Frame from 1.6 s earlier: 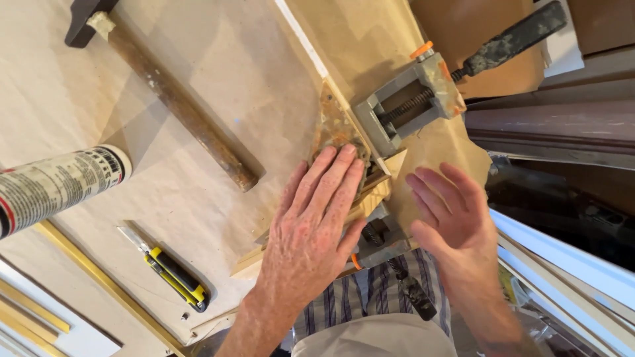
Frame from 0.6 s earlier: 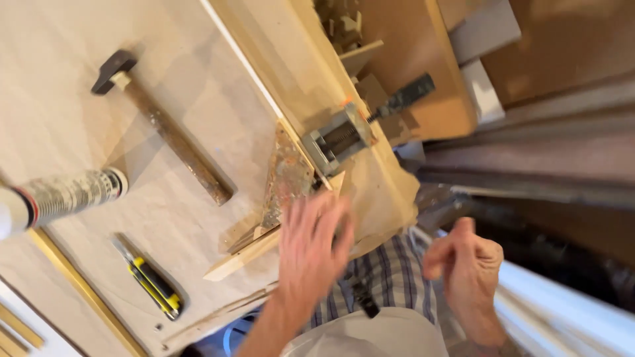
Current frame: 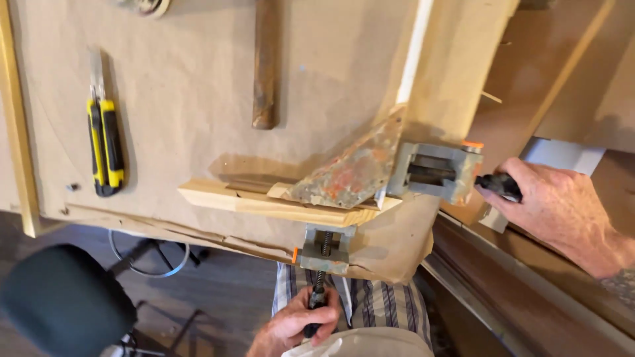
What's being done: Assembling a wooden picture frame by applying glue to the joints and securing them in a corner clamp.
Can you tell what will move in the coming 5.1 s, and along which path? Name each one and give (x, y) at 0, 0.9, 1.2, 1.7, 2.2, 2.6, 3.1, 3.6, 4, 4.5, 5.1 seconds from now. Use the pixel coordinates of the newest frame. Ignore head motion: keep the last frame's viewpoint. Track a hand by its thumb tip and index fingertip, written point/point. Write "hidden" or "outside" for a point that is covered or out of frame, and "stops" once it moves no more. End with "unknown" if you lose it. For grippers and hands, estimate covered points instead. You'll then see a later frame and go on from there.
small metal V-nail: (73, 186) (73, 186) (73, 186) (73, 186) (73, 186) (73, 186) (73, 186) (73, 186) (73, 186) (84, 245) (103, 350)
black clamp screw handle: (315, 311) (323, 296) (320, 292) (315, 310) stops
black clamp screw handle: (502, 185) (511, 180) (507, 183) (542, 178) stops
left hand: (335, 313)/(327, 318) (338, 295)/(323, 310) (341, 288)/(326, 308) (375, 272)/(368, 255) (395, 234)/(391, 206) (383, 234)/(390, 210) (377, 258)/(380, 252) (363, 300)/(351, 284) (295, 302)/(287, 288) (70, 189)/(61, 174) outside
right hand: (487, 191)/(515, 185) (490, 187)/(500, 179) (483, 197)/(518, 190) (390, 198)/(430, 204) (392, 189)/(412, 180) (395, 190)/(418, 186) (398, 197)/(429, 195) (394, 205)/(433, 216) (413, 238)/(409, 220) (363, 340)/(359, 320) outside

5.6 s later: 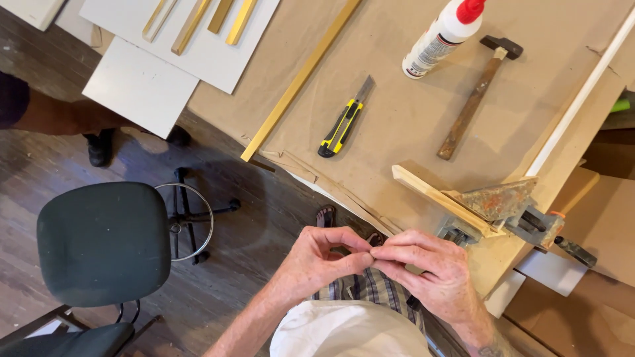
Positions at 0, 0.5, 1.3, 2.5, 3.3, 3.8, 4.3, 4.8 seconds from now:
small metal V-nail: (371, 254) (389, 255) (395, 261) (413, 271) (414, 279) stops
left hand: (372, 257)/(373, 255) (386, 259)/(390, 254) (397, 261)/(394, 262) (414, 272)/(415, 269) (411, 283)/(414, 278) (415, 287)/(420, 283) stops
right hand: (376, 265)/(373, 251) (393, 267)/(393, 252) (400, 269)/(399, 255) (416, 273)/(419, 263) (422, 285)/(425, 278) (431, 290)/(433, 281) stops

